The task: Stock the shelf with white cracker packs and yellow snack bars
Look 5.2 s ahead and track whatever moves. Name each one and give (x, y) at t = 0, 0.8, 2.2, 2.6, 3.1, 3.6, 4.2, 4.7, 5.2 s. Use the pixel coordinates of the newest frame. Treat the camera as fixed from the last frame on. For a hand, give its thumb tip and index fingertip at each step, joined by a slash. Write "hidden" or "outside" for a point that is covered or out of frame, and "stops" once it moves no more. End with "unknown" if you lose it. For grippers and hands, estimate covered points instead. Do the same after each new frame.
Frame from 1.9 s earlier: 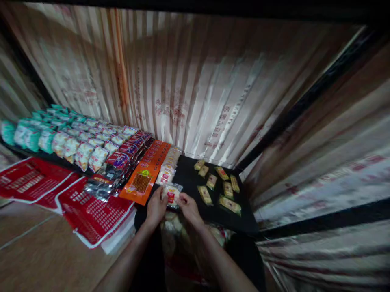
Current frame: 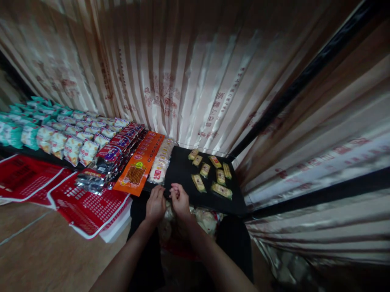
white cracker pack with red label: hidden hidden (174, 209) (164, 199) (161, 193) (155, 180) (157, 178) stops
left hand: (163, 196)/(166, 191) (182, 231)/(186, 222) (167, 203)/(168, 198) (162, 201)/(161, 193) (155, 192)/(153, 182) (153, 192)/(156, 182) (155, 189)/(156, 181) (158, 184)/(156, 177) (158, 182)/(158, 176)
right hand: (173, 190)/(171, 186) (194, 224)/(189, 216) (179, 204)/(180, 208) (172, 203)/(173, 203) (164, 196)/(164, 194) (158, 182)/(159, 184) (161, 182)/(163, 178) (164, 178)/(165, 173) (176, 152)/(176, 150)

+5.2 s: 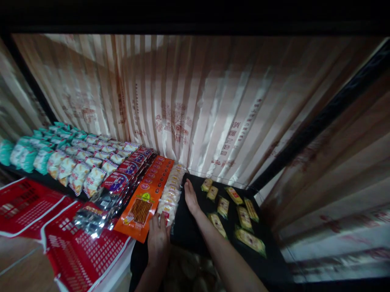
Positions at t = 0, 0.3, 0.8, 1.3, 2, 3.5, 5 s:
white cracker pack with red label: (165, 214) (167, 211) (169, 208) (170, 202) (169, 203) (168, 208) hidden
white cracker pack with red label: hidden hidden hidden hidden hidden (189, 274) (173, 224)
left hand: (166, 223)/(165, 215) (167, 220)/(166, 211) (168, 218)/(169, 208) (169, 213)/(169, 205) (170, 212)/(168, 204) (184, 269)/(185, 269) (166, 222)/(161, 210)
right hand: (187, 182)/(186, 179) (186, 172)/(184, 168) (185, 169)/(179, 170) (185, 170)/(180, 171) (191, 172)/(188, 169) (201, 279)/(196, 263) (179, 228)/(177, 228)

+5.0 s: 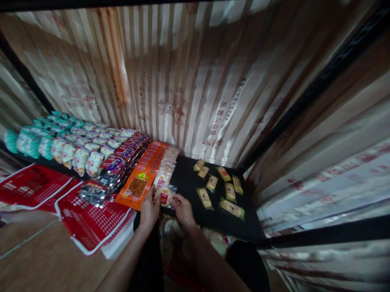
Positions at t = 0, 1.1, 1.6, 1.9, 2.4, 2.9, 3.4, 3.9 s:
white cracker pack with red label: (165, 196) (159, 187) stops
left hand: (158, 194)/(155, 186) (158, 199)/(159, 190) (178, 240)/(184, 232) (178, 233)/(182, 224) (183, 234)/(184, 228) (185, 239)/(185, 230) (185, 240)/(184, 226) (180, 232)/(182, 239)
right hand: (170, 199)/(168, 199) (166, 192)/(169, 190) (189, 244)/(183, 231) unknown

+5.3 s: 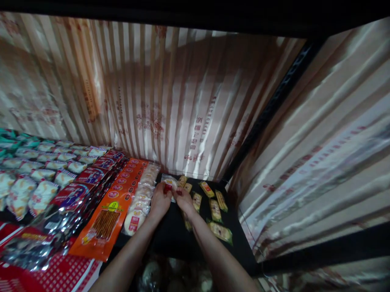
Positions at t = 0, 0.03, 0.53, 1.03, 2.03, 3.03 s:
white cracker pack with red label: (169, 186) (169, 185) (176, 178) (170, 172) (165, 172) (164, 173)
left hand: (168, 191)/(165, 181) (168, 189)/(166, 180) (174, 182)/(174, 178) (172, 176)/(172, 173) (170, 178)/(172, 175) (173, 237)/(177, 230)
right hand: (172, 189)/(173, 193) (172, 187)/(172, 190) (178, 179)/(177, 182) unknown

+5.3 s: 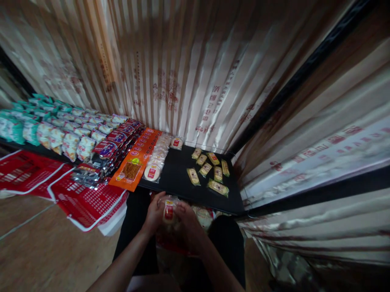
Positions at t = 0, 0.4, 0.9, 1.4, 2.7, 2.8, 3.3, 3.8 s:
white cracker pack with red label: (169, 210) (176, 192) (182, 164) (180, 151) (178, 144) stops
left hand: (164, 200)/(165, 193) (171, 191)/(173, 192) (176, 172)/(173, 165) (179, 163)/(180, 154) (177, 157)/(177, 150) (177, 157)/(177, 150) (182, 167)/(182, 161) (176, 212)/(181, 211)
right hand: (173, 207)/(172, 206) (180, 187)/(179, 186) (186, 165)/(185, 166) (183, 153)/(182, 154) (182, 149)/(182, 149) (182, 149)/(183, 149) (183, 160)/(181, 157) (183, 212)/(176, 206)

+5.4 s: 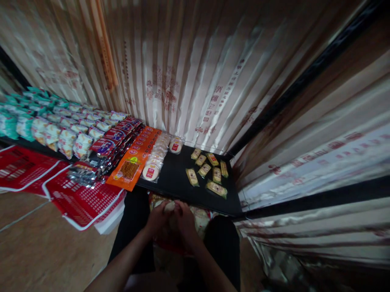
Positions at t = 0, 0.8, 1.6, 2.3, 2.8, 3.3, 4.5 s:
white cracker pack with red label: (170, 208) (168, 209) (177, 187) (179, 161) (178, 150) (177, 145) (175, 150)
left hand: (169, 210)/(171, 203) (166, 211)/(172, 204) (169, 185)/(168, 179) (174, 173)/(176, 161) (174, 166)/(177, 155) (174, 162)/(177, 151) (178, 190)/(183, 190)
right hand: (178, 207)/(174, 202) (171, 211)/(169, 197) (180, 186)/(179, 185) (182, 161)/(181, 162) (181, 153)/(179, 154) (180, 150)/(180, 151) (184, 180)/(179, 176)

